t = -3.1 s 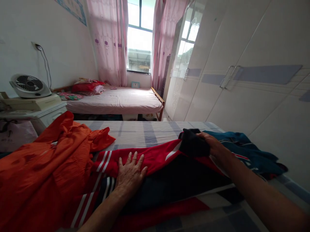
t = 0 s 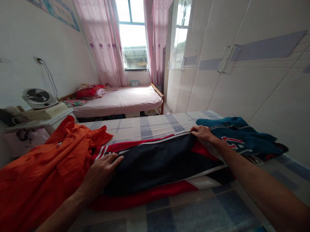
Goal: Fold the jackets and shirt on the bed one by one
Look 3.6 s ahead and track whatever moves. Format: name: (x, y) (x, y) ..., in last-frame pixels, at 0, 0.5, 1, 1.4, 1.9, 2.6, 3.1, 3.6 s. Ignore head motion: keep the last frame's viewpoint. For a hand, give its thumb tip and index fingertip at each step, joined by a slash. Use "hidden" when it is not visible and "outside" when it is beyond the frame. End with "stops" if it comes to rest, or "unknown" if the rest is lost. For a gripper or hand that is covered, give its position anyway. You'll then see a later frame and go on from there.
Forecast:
red, navy and white track jacket: (157, 170) (153, 167) (152, 167) (152, 167) (155, 166) (131, 167) (133, 171) (134, 165)
left hand: (114, 165)/(123, 158) (115, 169)/(117, 155) (103, 176)/(105, 162) (151, 177)/(153, 164) (176, 168)/(173, 161) (121, 158)/(139, 149) (90, 221)/(94, 210) (99, 169)/(104, 165)
right hand: (193, 132)/(191, 132) (179, 144)/(176, 136) (202, 149)/(202, 140) (231, 161)/(231, 161) (212, 154)/(208, 150) (120, 148)/(125, 149) (138, 141)/(141, 135) (142, 139)/(144, 141)

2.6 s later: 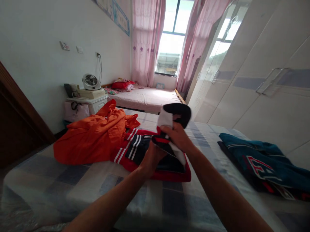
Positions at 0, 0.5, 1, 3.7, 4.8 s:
red, navy and white track jacket: (157, 150) (152, 156) (157, 150) (262, 144) (270, 146)
left hand: (155, 138)/(167, 137) (125, 173)/(126, 169) (136, 142)/(138, 141) (141, 140)/(139, 141) (140, 135)/(142, 135)
right hand: (160, 129)/(161, 132) (163, 133)/(165, 130) (169, 131)/(168, 134) (292, 164)/outside (192, 154)/(191, 150)

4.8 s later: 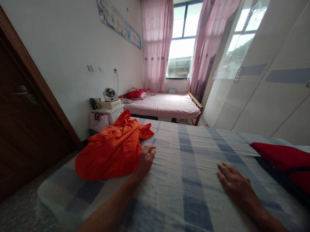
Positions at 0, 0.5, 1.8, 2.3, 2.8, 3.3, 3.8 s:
orange hooded jacket: (114, 148) (118, 149) (163, 192) (182, 152) (186, 158) (189, 152) (181, 196)
left hand: (155, 149)/(157, 149) (117, 139)/(116, 135) (115, 192)/(118, 186) unknown
right hand: (220, 174)/(217, 166) (220, 173)/(217, 166) (191, 157)/(187, 153) outside (231, 178)/(232, 180) (248, 153)/(238, 149) outside/(298, 169)

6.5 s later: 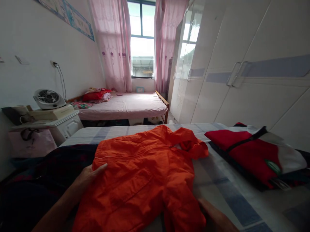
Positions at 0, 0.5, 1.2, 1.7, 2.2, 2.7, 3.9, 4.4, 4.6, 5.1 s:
orange hooded jacket: (145, 177) (147, 176) (143, 187) (137, 183) (153, 81) (159, 165) (159, 176) stops
left hand: (111, 163)/(110, 162) (102, 169)/(102, 162) (95, 173)/(96, 171) (87, 163)/(89, 162) unknown

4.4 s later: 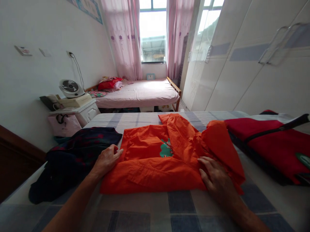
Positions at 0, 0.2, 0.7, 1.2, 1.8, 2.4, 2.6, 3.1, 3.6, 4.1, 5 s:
orange hooded jacket: (167, 160) (167, 160) (167, 159) (167, 158) (170, 157) (171, 159) (172, 158) (173, 158) (176, 153) (174, 154) (175, 157)
left hand: (123, 149)/(120, 152) (123, 150)/(120, 152) (115, 149)/(114, 152) (149, 159)/(152, 148) (144, 157)/(143, 153) (129, 155)/(129, 153) (138, 166)/(141, 154) unknown
right hand: (202, 169)/(197, 159) (202, 169)/(198, 160) (202, 169)/(197, 161) (199, 154)/(194, 143) (208, 144)/(208, 136) (216, 147)/(212, 142) (199, 155)/(198, 143) (196, 155)/(195, 146) (196, 155)/(195, 145) (196, 155)/(195, 145) (199, 155)/(200, 141)

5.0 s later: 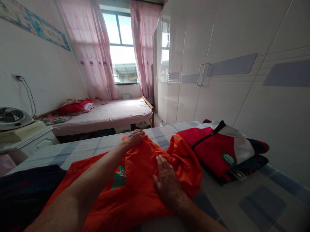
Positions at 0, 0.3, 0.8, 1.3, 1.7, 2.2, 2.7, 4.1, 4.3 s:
orange hooded jacket: (133, 184) (130, 184) (122, 192) (119, 193) (123, 191) (129, 187) (122, 187) (127, 192) (128, 193)
left hand: (145, 140)/(147, 137) (118, 146)/(120, 146) (76, 190)/(83, 187) outside outside/(93, 207) (87, 164)/(92, 155) (78, 161)/(80, 162) (126, 152)/(123, 159) (139, 146)/(138, 149)
right hand: (156, 175)/(157, 159) (161, 174)/(163, 155) (161, 175)/(155, 174) (160, 196)/(152, 198) (135, 205)/(133, 188) (148, 141)/(150, 139) (146, 136)/(145, 133) (158, 170)/(158, 166) (158, 172)/(158, 168)

